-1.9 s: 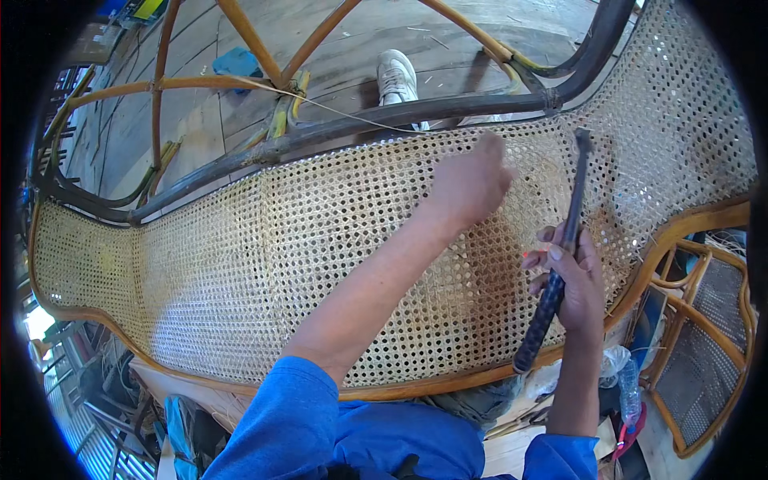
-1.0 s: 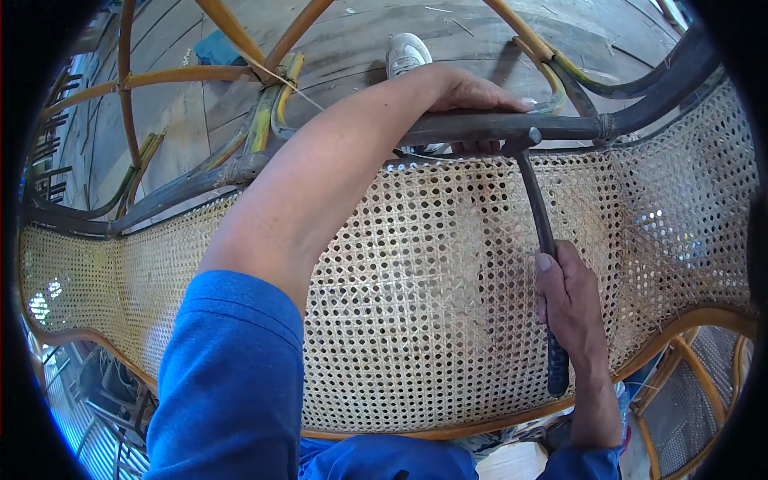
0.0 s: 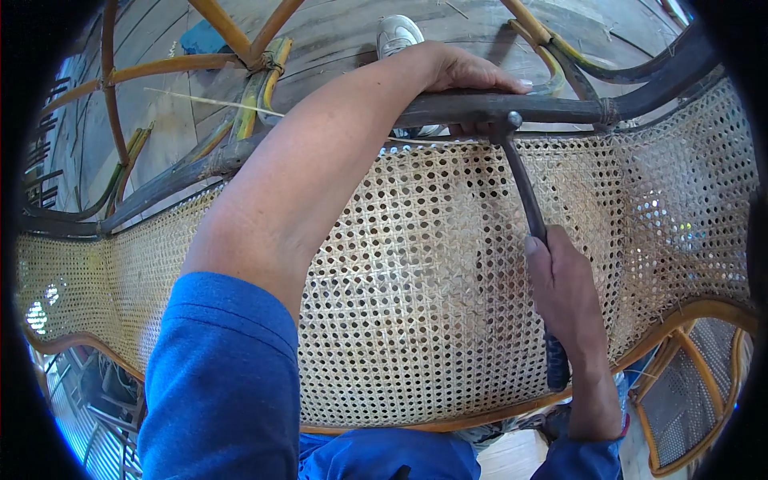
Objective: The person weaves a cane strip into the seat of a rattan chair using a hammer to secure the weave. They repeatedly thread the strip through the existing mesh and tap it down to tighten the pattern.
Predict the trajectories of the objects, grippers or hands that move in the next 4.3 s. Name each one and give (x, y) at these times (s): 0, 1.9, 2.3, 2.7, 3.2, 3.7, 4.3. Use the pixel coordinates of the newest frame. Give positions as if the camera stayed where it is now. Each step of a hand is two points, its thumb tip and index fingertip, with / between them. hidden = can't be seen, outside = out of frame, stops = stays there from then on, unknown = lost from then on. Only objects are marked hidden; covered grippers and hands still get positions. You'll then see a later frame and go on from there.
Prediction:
hammer with blue patterned grip: (540, 240) (563, 236) (560, 235) (598, 235) (599, 248) stops
left hand: (540, 92)/(506, 126) (534, 90)/(507, 127) (535, 91)/(505, 124) (517, 92)/(477, 101) (480, 320)/(491, 286) (466, 318)/(478, 296) (519, 422)/(524, 413)
right hand: (532, 241)/(540, 256) (552, 234)/(554, 257) (555, 231)/(559, 253) (590, 243)/(608, 217) (616, 398)/(614, 396) (547, 388)/(548, 383) (514, 413)/(519, 409)

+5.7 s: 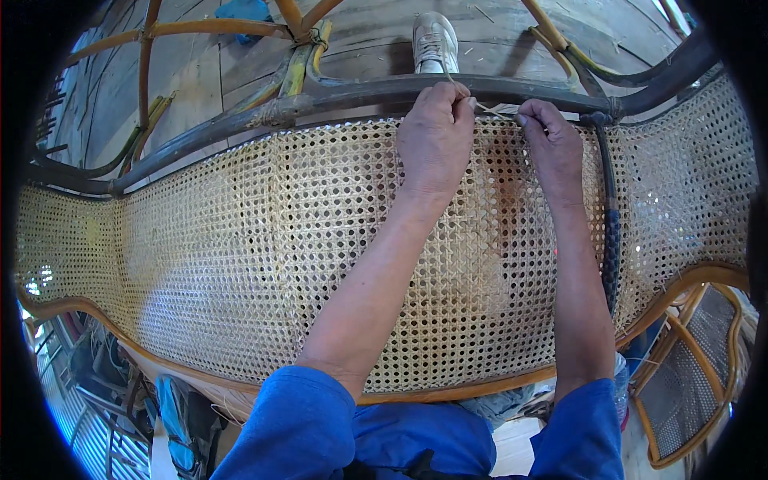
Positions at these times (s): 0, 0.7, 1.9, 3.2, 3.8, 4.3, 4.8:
hammer with blue patterned grip: (612, 216) (612, 216) (612, 216) (612, 216) (609, 218) (566, 220) (569, 218)
long thin cane strip: (451, 82) (421, 61) (308, 99) (320, 94) (482, 57) (428, 64) (421, 66)
left hand: (469, 103)/(462, 101) (469, 102)/(461, 99) (490, 120)/(485, 111) (474, 111)/(471, 106) stops
right hand: (523, 119)/(522, 109) (520, 119)/(518, 109) (517, 115)/(519, 104) (517, 119)/(512, 110) (603, 226)/(614, 212) (566, 237)/(559, 240) (567, 234)/(556, 250)

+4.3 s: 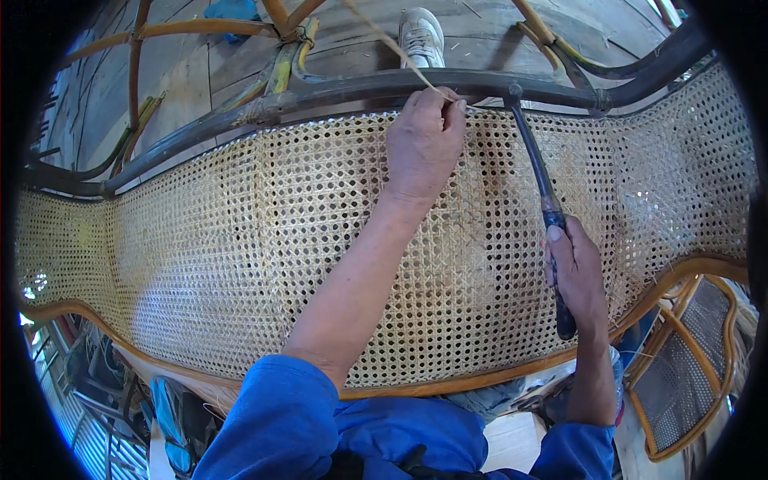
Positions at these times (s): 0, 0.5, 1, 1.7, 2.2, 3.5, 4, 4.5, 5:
hammer with blue patterned grip: (552, 211) (554, 208) (542, 210) (535, 213) (582, 220) (587, 210) stops
long thin cane strip: (406, 58) (397, 59) (388, 61) (442, 69) (435, 72) (333, 73) stops
bunch of small thin pegs: hidden hidden hidden hidden hidden hidden hidden (554, 397) (516, 363)
right hand: (553, 229)/(545, 232) (553, 225)/(542, 242) (546, 224)/(535, 242) (538, 222)/(529, 243) (578, 233)/(582, 236) (534, 354)/(540, 351) (545, 363)/(542, 359) (553, 402)/(549, 399) (520, 375)/(519, 371)

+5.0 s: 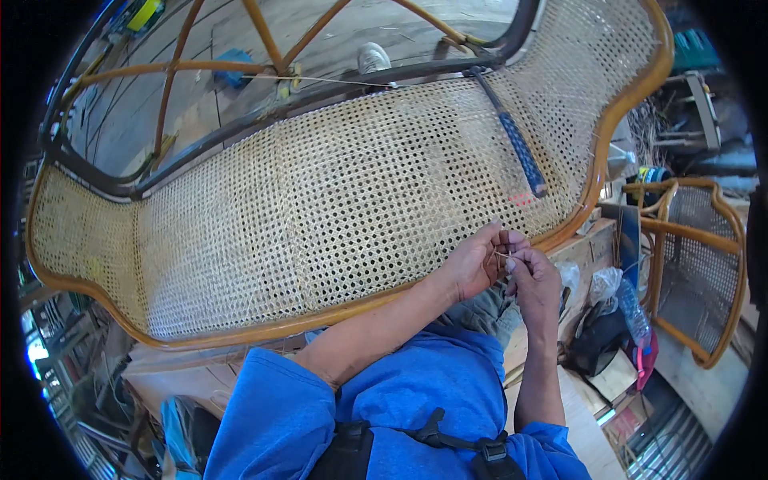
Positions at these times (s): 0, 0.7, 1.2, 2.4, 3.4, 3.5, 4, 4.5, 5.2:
long thin cane strip: (324, 80) (324, 80) (324, 80) (330, 77) (356, 58) (360, 61) (380, 58) (374, 47) (366, 62)
bunch of small thin pegs: (504, 254) (502, 206) (479, 202) hidden hidden hidden hidden hidden hidden
left hand: (494, 220)/(518, 238) (492, 201)/(499, 217) (472, 206)/(475, 204) (352, 78)/(345, 83) (366, 71)/(365, 80) (365, 75)/(361, 84) (400, 72)/(399, 86) (398, 75)/(398, 83) (383, 78)/(383, 83)
right hand: (511, 263)/(509, 260) (516, 200)/(511, 195) (489, 198)/(484, 195) (428, 88)/(427, 82) (426, 86)/(425, 80) (427, 87)/(425, 80) (426, 88)/(423, 83) (430, 93)/(421, 88) (430, 93)/(423, 88)

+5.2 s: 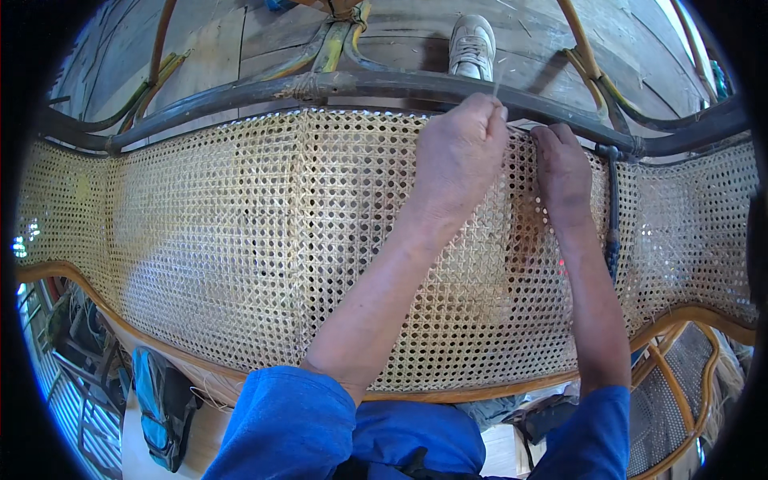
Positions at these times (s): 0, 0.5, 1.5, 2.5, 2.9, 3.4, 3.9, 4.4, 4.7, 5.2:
long thin cane strip: (497, 82) hidden hidden (425, 76) (405, 74) (381, 105) (366, 112) (361, 118) (363, 120) (350, 116)
bunch of small thin pegs: hidden (464, 172) (531, 201) hidden hidden hidden hidden hidden hidden hidden
left hand: (503, 111)/(496, 114) (423, 110)/(483, 138) (531, 187)/(530, 205) (458, 96)/(440, 98) (457, 99)/(442, 105) (464, 110)/(455, 111) (470, 114)/(462, 114) (474, 114)/(465, 112) stops
right hand: (542, 145)/(535, 131) (569, 151)/(566, 144) (536, 206)/(540, 196) (539, 133)/(540, 122) (533, 133)/(533, 123) (529, 129)/(534, 121) (531, 137)/(526, 124) (535, 140)/(526, 125) stops

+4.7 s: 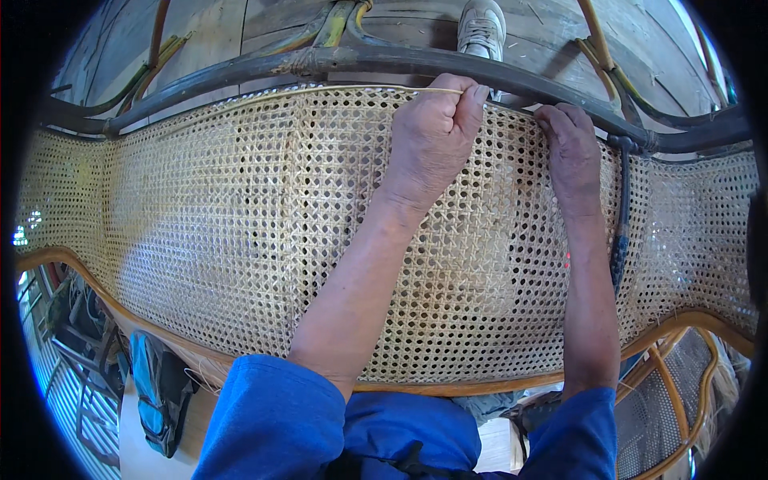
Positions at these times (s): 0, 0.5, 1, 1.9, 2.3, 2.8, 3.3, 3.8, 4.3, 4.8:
hammer with blue patterned grip: (622, 235) (622, 235) (622, 235) (581, 238) (594, 228) (572, 229) (579, 224) (583, 218) (569, 222) (586, 230)
long thin cane strip: (360, 86) (354, 80) (347, 69) (454, 39) (436, 30) (438, 38) (438, 37) stops
right hand: (546, 126)/(539, 110) (550, 129)/(542, 112) (549, 126)/(540, 110) (582, 240)/(566, 243) (575, 235)/(580, 229) (559, 229)/(569, 220) (561, 228)/(571, 217) (560, 226)/(570, 219) (552, 229)/(561, 218) (571, 232)/(584, 217)

